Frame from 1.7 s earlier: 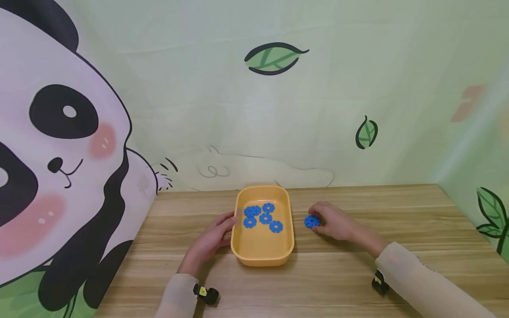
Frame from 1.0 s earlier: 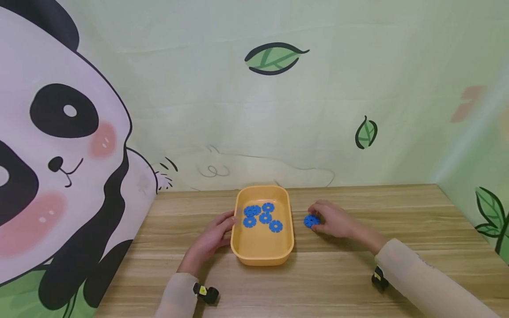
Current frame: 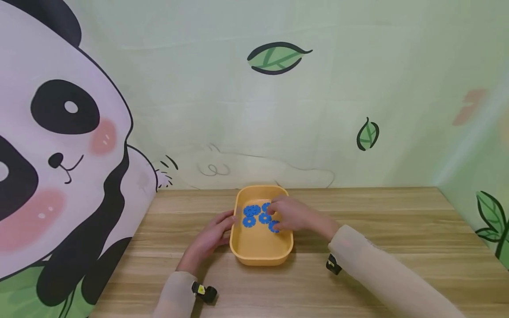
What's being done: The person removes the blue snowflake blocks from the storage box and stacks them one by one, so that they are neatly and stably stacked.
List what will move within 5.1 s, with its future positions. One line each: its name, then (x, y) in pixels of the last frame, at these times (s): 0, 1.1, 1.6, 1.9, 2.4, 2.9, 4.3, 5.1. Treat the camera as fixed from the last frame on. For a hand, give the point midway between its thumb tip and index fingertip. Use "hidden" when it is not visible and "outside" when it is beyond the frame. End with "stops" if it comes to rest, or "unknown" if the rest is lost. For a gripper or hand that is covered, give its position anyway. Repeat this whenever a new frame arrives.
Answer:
blue snowflake block: (274, 226) (273, 225) (273, 226) (273, 226) (273, 226) (273, 226) (283, 207) (311, 218)
right hand: (267, 217) (270, 220) (269, 221) (268, 220) (268, 220) (269, 222) (276, 205) (301, 212)

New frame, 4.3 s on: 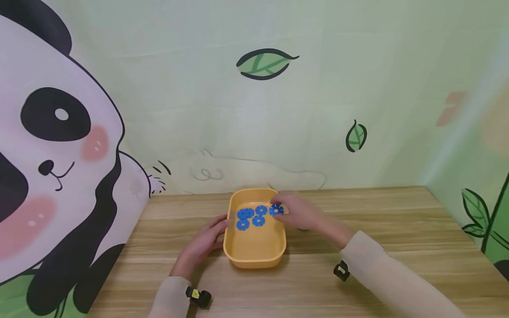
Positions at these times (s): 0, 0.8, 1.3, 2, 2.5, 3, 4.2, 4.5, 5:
blue snowflake block: (276, 209) (304, 219) stops
right hand: (268, 207) (294, 214) (295, 217) (295, 218) (295, 218) (291, 210) (251, 213) (253, 214) (254, 215)

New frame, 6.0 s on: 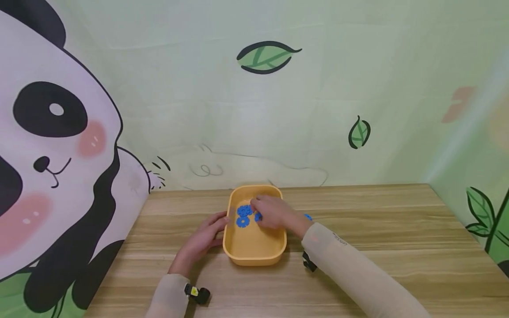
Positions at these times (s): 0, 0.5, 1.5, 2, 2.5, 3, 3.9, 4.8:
blue snowflake block: (258, 216) (259, 217) (259, 214) (264, 204) (292, 200) (305, 214) (305, 218) (304, 218)
right hand: (254, 212) (253, 213) (254, 212) (256, 202) (283, 198) (295, 210) (295, 215) (294, 215)

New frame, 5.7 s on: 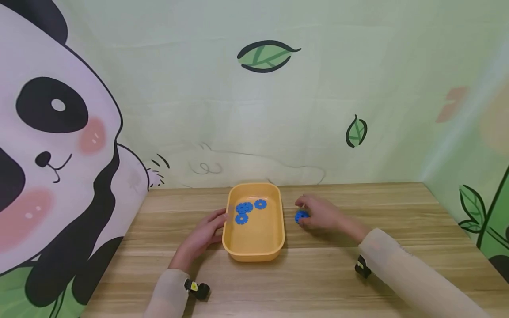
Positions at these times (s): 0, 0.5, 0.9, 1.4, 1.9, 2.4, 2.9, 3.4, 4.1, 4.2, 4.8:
blue snowflake block: (242, 219) (242, 219) (242, 219) (241, 218) (240, 220) (240, 220) (239, 220) (246, 217) (288, 201) (294, 201) (304, 212)
right hand: (291, 209) (255, 201) (238, 209) (239, 214) (238, 215) (237, 217) (236, 217) (240, 215) (279, 198) (285, 198) (295, 207)

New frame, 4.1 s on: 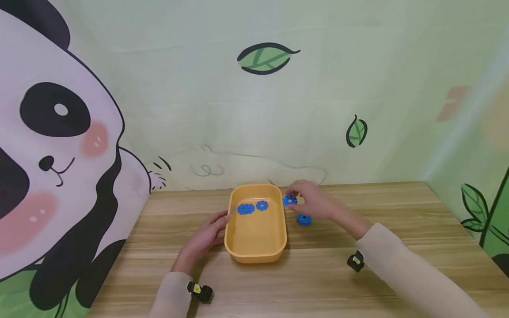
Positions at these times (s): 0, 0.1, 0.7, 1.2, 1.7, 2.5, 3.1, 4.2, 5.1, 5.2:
blue snowflake block: (289, 201) (295, 202) (305, 213) (304, 215) (304, 216) (304, 216) (304, 216) hidden hidden hidden
right hand: (280, 199) (286, 199) (296, 208) (296, 211) (296, 212) (295, 213) (293, 211) (255, 200) (257, 204) (257, 204)

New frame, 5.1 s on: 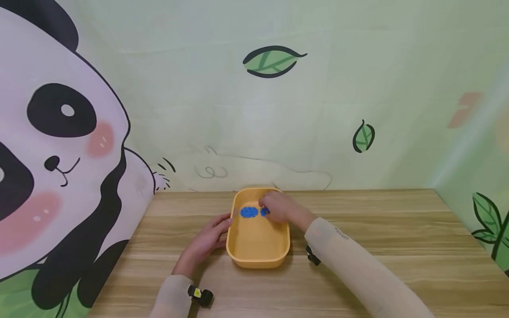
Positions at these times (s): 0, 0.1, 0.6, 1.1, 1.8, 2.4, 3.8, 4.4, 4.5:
blue snowflake block: (265, 211) (265, 212) (265, 214) (265, 214) (266, 213) (269, 203) (308, 220) stops
right hand: (261, 208) (260, 208) (262, 209) (262, 210) (262, 210) (263, 199) (299, 216) stops

